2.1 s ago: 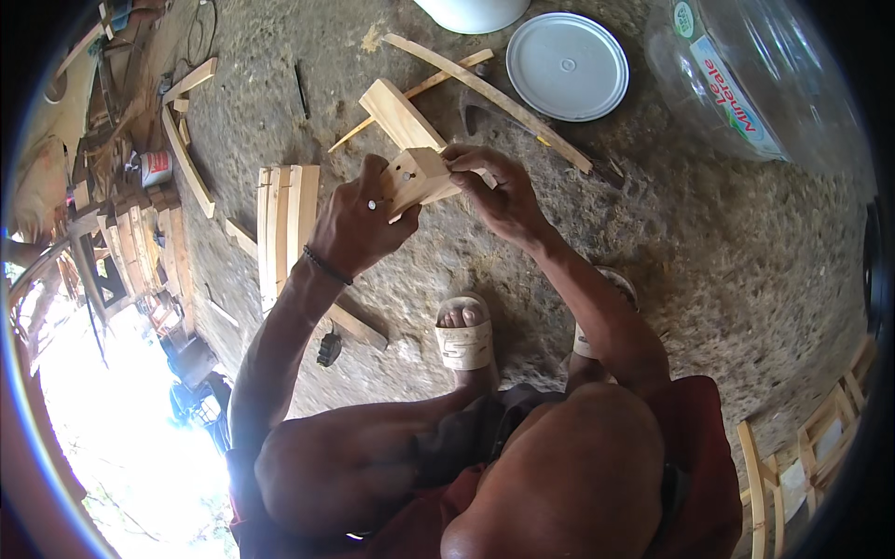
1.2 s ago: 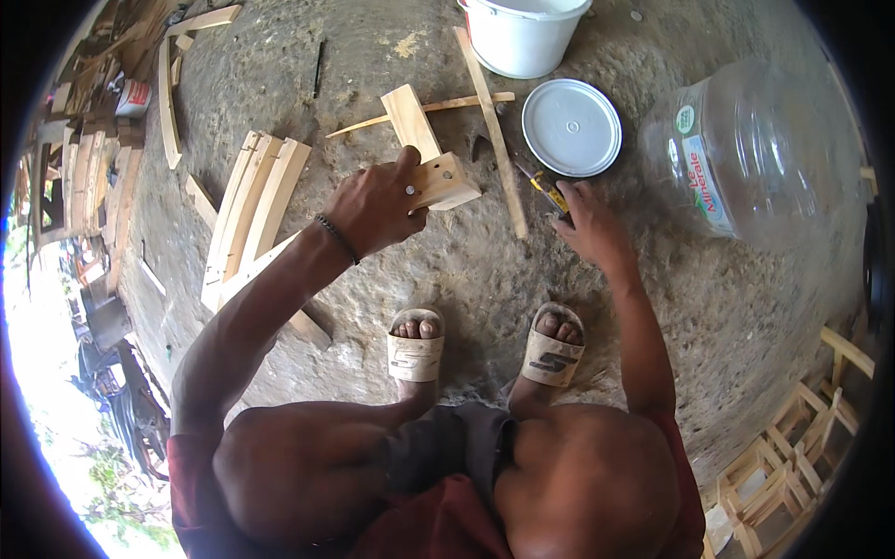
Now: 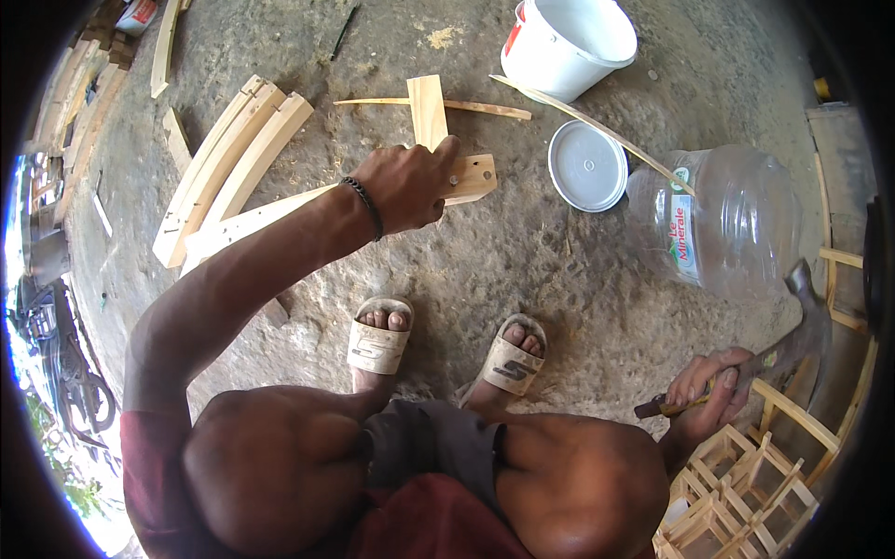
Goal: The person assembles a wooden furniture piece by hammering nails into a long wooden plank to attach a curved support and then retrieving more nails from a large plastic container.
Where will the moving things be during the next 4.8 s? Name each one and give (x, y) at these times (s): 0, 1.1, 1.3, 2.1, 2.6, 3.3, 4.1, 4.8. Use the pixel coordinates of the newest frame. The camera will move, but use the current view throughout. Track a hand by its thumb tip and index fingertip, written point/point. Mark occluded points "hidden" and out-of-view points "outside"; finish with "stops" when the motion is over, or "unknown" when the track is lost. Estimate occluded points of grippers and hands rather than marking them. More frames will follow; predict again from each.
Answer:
long curved wooden plank: (315, 200) (335, 195) (330, 197) (334, 196) (328, 192) (346, 198) (348, 202) (326, 207)
claw hammer: (762, 361) (578, 210) (646, 164) (575, 201) (574, 226) (557, 232) (554, 232) (542, 235)
left hand: (434, 198)/(439, 156) (449, 192)/(457, 160) (441, 190)/(451, 158) (445, 183)/(454, 147) (429, 196)/(456, 140) (463, 214)/(454, 188) (470, 209)/(458, 184) (440, 208)/(419, 174)
right hand: (735, 373)/(715, 359) (582, 254)/(587, 245) (628, 243)/(619, 207) (575, 239)/(586, 233) (558, 267)/(559, 248) (546, 269)/(556, 262) (542, 272)/(552, 258) (536, 272)/(547, 267)

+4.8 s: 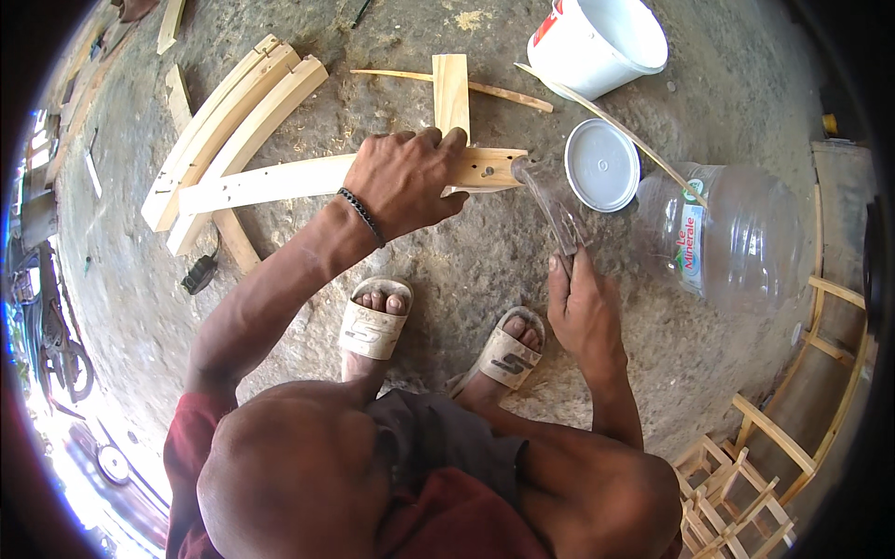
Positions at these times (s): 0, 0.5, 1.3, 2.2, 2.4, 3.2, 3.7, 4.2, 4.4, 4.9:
long curved wooden plank: (336, 175) (339, 175) (337, 176) (339, 177) (352, 171) (337, 177) (319, 182) (350, 176) (340, 171) (362, 191)
claw hammer: (559, 226) (560, 227) (660, 209) (774, 217) (744, 341) (823, 387) (830, 290) (823, 338) (551, 213) (597, 264)
left hand: (457, 188)/(439, 150) (462, 193)/(440, 144) (457, 195)/(437, 153) (457, 179)/(447, 153) (475, 186)/(461, 150) (458, 188)/(442, 153) (449, 169)/(437, 154) (467, 173)/(456, 155) (462, 168)/(450, 148) (448, 158)/(413, 125)
right hand: (552, 264)/(562, 260) (555, 264)/(562, 255) (615, 290)/(607, 243) (671, 311)/(669, 249) (613, 333)/(598, 293) (784, 327)/(752, 302) (698, 351)/(665, 321) (606, 279)/(604, 258) (574, 263)/(579, 249) (585, 292)/(586, 290)

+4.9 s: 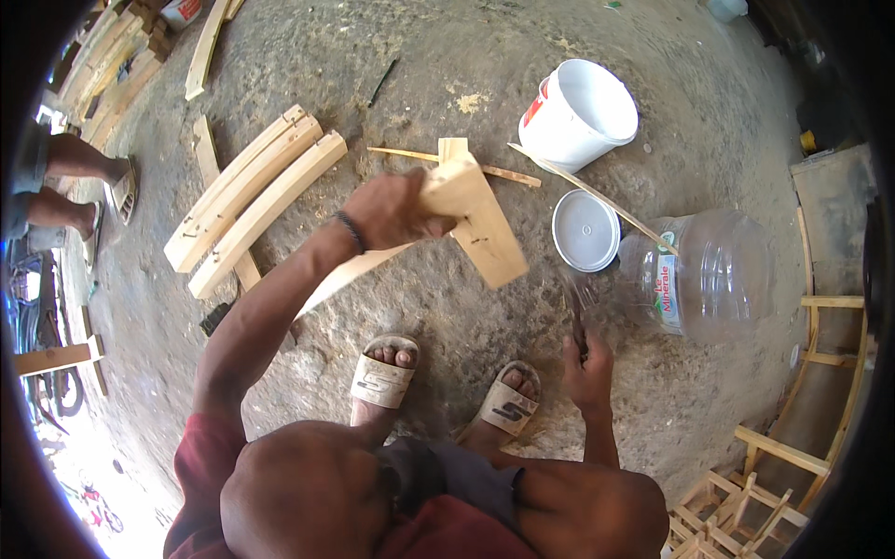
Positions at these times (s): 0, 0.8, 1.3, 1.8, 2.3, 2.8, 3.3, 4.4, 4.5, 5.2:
long curved wooden plank: (375, 257) (367, 284) (342, 268) (366, 266) (364, 266) (363, 279) (393, 276) (413, 274) (416, 274) (403, 269)
short curved wooden support: (492, 240) (516, 217) hidden hidden hidden (497, 264) (517, 251) (540, 205) (541, 199) (521, 155)
claw hammer: (578, 314) (552, 332) (584, 337) (539, 288) (540, 289) (619, 295) (544, 380) (502, 294) (506, 294) (535, 286)
left hand: (448, 230)/(418, 201) (427, 183)/(430, 218) (457, 255)/(436, 218) (465, 238)/(456, 233) (464, 241)/(454, 236) (449, 234)/(413, 221) (406, 152)/(443, 173) (412, 134)/(452, 160) (409, 135)/(457, 159) (437, 172)/(428, 160)
right hand: (569, 339)/(570, 338) (546, 355)/(548, 351) (570, 356)/(570, 346) (544, 334)/(551, 299) (546, 334)/(552, 315) (622, 324)/(599, 311) (543, 295)/(512, 314) (510, 263)/(485, 288) (516, 264)/(490, 288) (526, 306)/(533, 305)

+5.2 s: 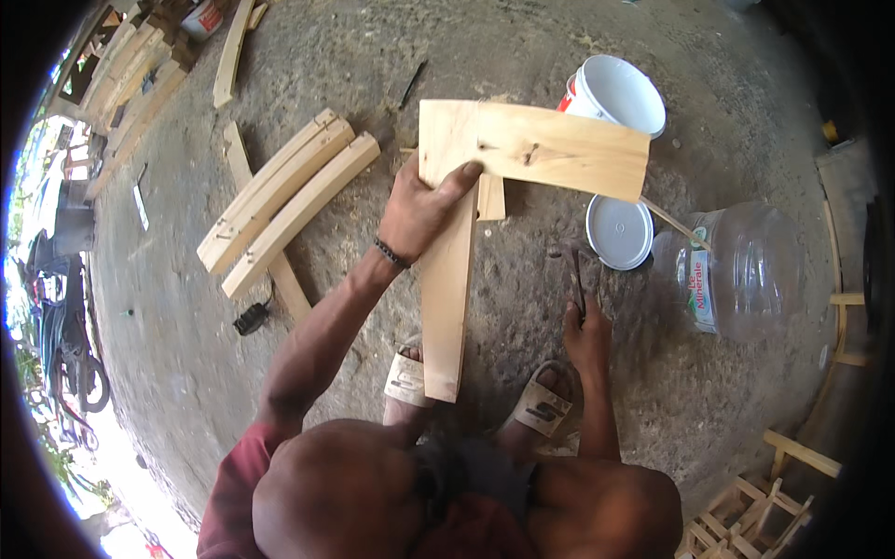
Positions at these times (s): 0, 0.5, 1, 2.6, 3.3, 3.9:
long curved wooden plank: (447, 266) (491, 293) (529, 186) (446, 125) (487, 164) (469, 165)
short curved wooden support: (562, 151) (633, 193) (691, 147) (536, 63) hidden hidden
claw hammer: (578, 286) (574, 326) stops
metal nail: hidden hidden (433, 314) (471, 278) (389, 259) (360, 273)
left hand: (480, 168)/(471, 158) (564, 197)/(524, 164) (401, 318)/(399, 265) (383, 261)/(366, 242) (395, 281)/(377, 233) (367, 296)/(355, 256)
right hand: (568, 307)/(575, 307) (479, 333)/(484, 292) (516, 218)/(523, 177) (469, 291)/(471, 280) (408, 273)/(404, 253) (370, 294)/(366, 266)

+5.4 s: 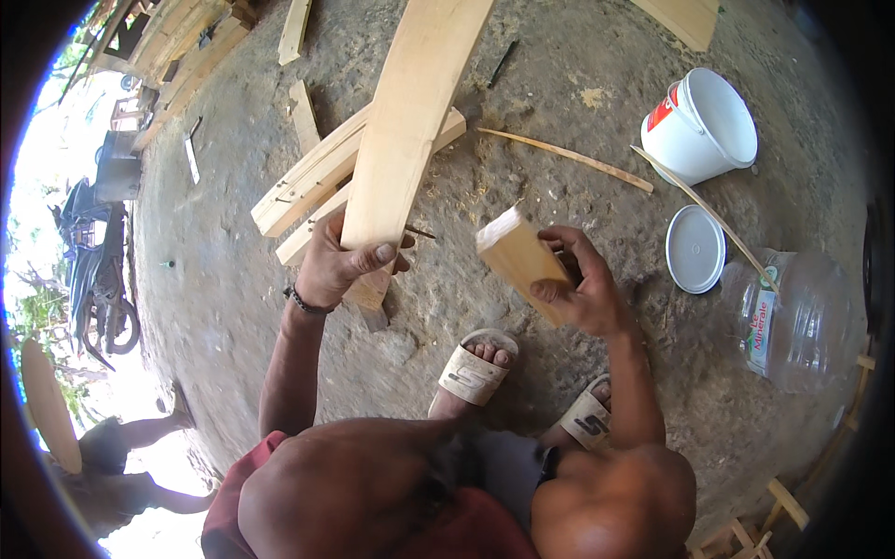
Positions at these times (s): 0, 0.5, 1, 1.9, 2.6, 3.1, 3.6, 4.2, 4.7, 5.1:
long curved wooden plank: (415, 91) (470, 92) (459, 92) (406, 68) (400, 68) (396, 70) (391, 75) (417, 87) (528, 89) (537, 160)
short curved wooden support: (682, 17) (723, 47) (770, 96) hidden hidden hidden hidden (802, 134) (736, 95) (664, 189)
short wooden block: (527, 266) (511, 274) (513, 281) (538, 294) (538, 289) (538, 291) (546, 293) (508, 269) (412, 234) (428, 224)
left hand: (395, 250)/(391, 210) (412, 264)/(417, 216) (412, 277)/(404, 231) (403, 291)/(391, 222) (403, 286)/(387, 221) (400, 287)/(385, 226) (390, 287)/(369, 221) (393, 277)/(388, 234) (368, 254)/(353, 182) (403, 221)/(400, 179)
right hand: (530, 289)/(542, 232) (513, 303)/(516, 248) (501, 310)/(500, 255) (501, 329)/(492, 273) (494, 328)/(487, 270) (495, 330)/(488, 274) (493, 326)/(494, 275) (479, 307)/(482, 258) (434, 258)/(432, 202) (443, 224)/(446, 185)

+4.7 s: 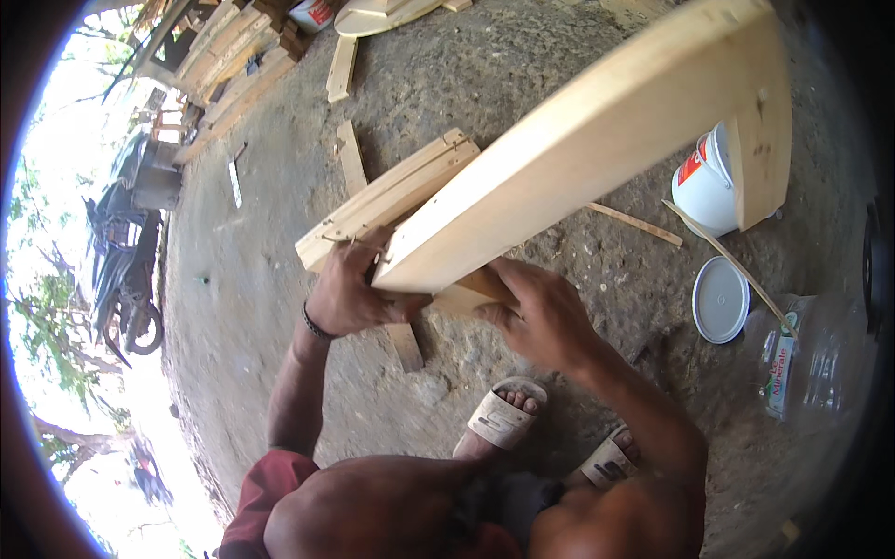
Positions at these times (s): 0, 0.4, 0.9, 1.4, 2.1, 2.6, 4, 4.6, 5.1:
long curved wooden plank: (573, 154) (579, 220) (579, 249) (586, 270) stops
short curved wooden support: (759, 154) (693, 249) (640, 274) (631, 286) (644, 282) (645, 284) (641, 280) (627, 281) (617, 282)
short wooden block: (468, 291) (487, 273) (511, 276) (515, 283) (522, 294) (523, 294) hidden hidden hidden
claw hammer: (663, 392) (663, 392) (663, 392) (663, 392) (663, 392) (663, 392) (676, 398) (597, 343) (545, 323)
left hand: (419, 301)/(409, 233) (451, 271)/(450, 231) (472, 271)/(475, 242) (473, 288)/(478, 260) (468, 292)/(479, 258) (468, 295)/(478, 259) (476, 289)/(480, 250) (483, 281)/(486, 251) (485, 277)/(483, 259)
right hand: (481, 309)/(482, 258) (488, 276)/(493, 239) (497, 277)/(501, 253) (496, 291)/(499, 271) (499, 291)/(498, 267) (495, 292)/(496, 269) (674, 419)/(675, 390) (627, 387)/(616, 340) (580, 364)/(566, 318)

